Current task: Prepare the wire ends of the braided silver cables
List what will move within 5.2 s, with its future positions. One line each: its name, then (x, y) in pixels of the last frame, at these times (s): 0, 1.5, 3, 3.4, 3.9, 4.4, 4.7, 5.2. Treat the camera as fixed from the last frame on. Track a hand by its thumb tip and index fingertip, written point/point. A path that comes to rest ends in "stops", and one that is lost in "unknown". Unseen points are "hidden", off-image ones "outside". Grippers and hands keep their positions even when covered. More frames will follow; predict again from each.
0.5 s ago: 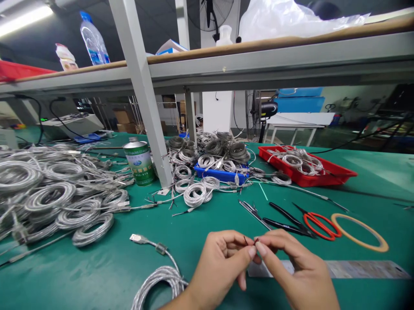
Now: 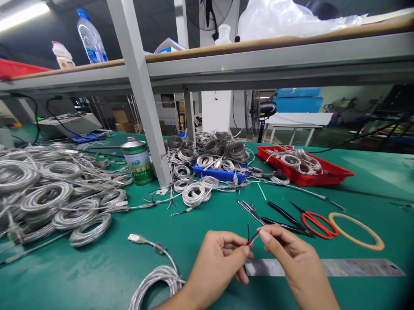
left hand: (253, 245)/(253, 252) (257, 251)/(256, 253) (258, 249)/(258, 259) (250, 239)/(251, 246) (249, 240)/(253, 243) (249, 240)/(252, 242) (252, 244)/(252, 248) (254, 244)/(251, 258)
right hand: (261, 233)/(258, 235) (259, 240)/(259, 251) (256, 236)/(257, 243) (248, 252)/(248, 247) (236, 270)/(233, 277) (232, 279)/(229, 282) (232, 281)/(231, 285) (258, 251)/(258, 244)

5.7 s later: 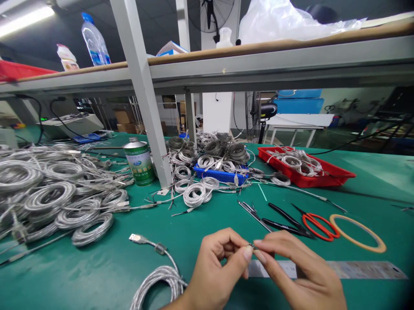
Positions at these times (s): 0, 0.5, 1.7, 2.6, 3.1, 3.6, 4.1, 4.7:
red-handled scissors: (316, 222) (316, 222) (316, 222) (312, 220) (314, 224) (287, 236) (267, 264) (266, 266)
left hand: (256, 247)/(250, 258) (256, 247)/(253, 259) (253, 243)/(249, 256) (255, 244)/(253, 257) (255, 245)/(256, 257) (250, 240)/(252, 248) stops
right hand: (259, 254)/(255, 251) (258, 251)/(255, 250) (252, 249)/(252, 248) (309, 217)/(306, 214) (325, 228)/(320, 225) (276, 230)/(275, 229) (248, 274)/(260, 268) (245, 275)/(270, 279)

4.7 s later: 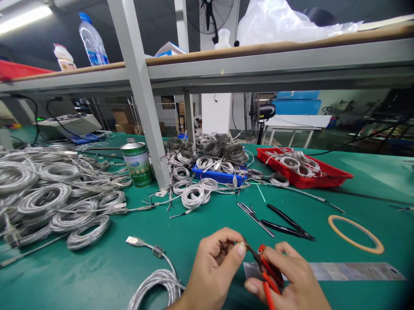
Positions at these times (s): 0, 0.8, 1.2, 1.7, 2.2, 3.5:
red-handled scissors: (265, 270) (265, 268) (285, 230) (312, 214) stops
left hand: (248, 243)/(249, 252) (247, 242)/(248, 252) (248, 237)/(251, 244) (250, 242)/(249, 240) (255, 251)/(251, 254) (253, 246)/(255, 260)
right hand: (243, 278)/(269, 282) (243, 280)/(262, 270) (270, 230)/(278, 236) (295, 219)/(289, 215) (257, 237)/(254, 243) (257, 234)/(255, 238)

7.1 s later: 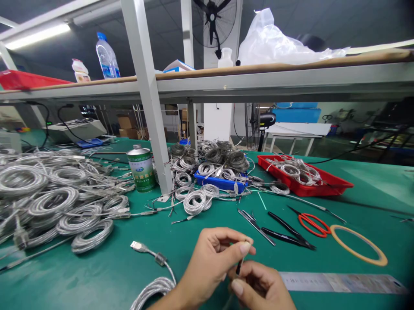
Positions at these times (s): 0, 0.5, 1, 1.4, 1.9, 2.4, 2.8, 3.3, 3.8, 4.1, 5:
coiled braided silver USB cable: (160, 285) (163, 257) (173, 266) (180, 275) stops
left hand: (251, 243)/(253, 244) (252, 245)/(250, 247) (264, 238)/(261, 242) (266, 240)/(267, 248) (263, 243)/(268, 255) (265, 241)/(269, 251) (265, 244)/(271, 257) (268, 244)/(270, 248) (261, 238)/(264, 244) (264, 241)/(266, 246) (269, 247)/(272, 258)

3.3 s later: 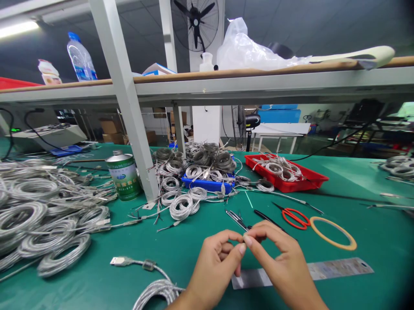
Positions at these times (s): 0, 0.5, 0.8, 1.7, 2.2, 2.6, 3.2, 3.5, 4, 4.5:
left hand: (248, 243)/(251, 247) (240, 239)/(244, 244) (243, 241)/(245, 246) (246, 247)/(250, 257) (245, 244)/(249, 257) (246, 244)/(250, 255) (249, 244)/(251, 257) (245, 242)/(247, 254) (244, 240)/(247, 248) (247, 245)/(239, 241)
right hand: (245, 236)/(247, 245) (232, 256)/(233, 261) (229, 264)/(234, 271) (228, 273)/(231, 276) (238, 258)/(238, 265) (249, 249)/(246, 249) (248, 236)/(248, 246) (265, 219)/(263, 223) (289, 220)/(290, 220) (246, 241)/(242, 240)

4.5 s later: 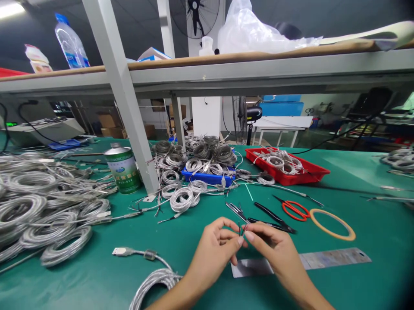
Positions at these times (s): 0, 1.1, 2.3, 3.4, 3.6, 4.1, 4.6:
left hand: (248, 236)/(240, 233) (249, 234)/(247, 241) (246, 232)/(244, 237) (242, 248)/(245, 248) (241, 249)/(244, 265) (235, 255)/(236, 258) (236, 250)/(241, 262)
right hand: (247, 233)/(243, 231) (245, 232)/(244, 235) (245, 231)/(244, 232) (246, 238)/(251, 252) (245, 239)/(249, 253) (244, 244)/(239, 250) (243, 248)/(240, 249)

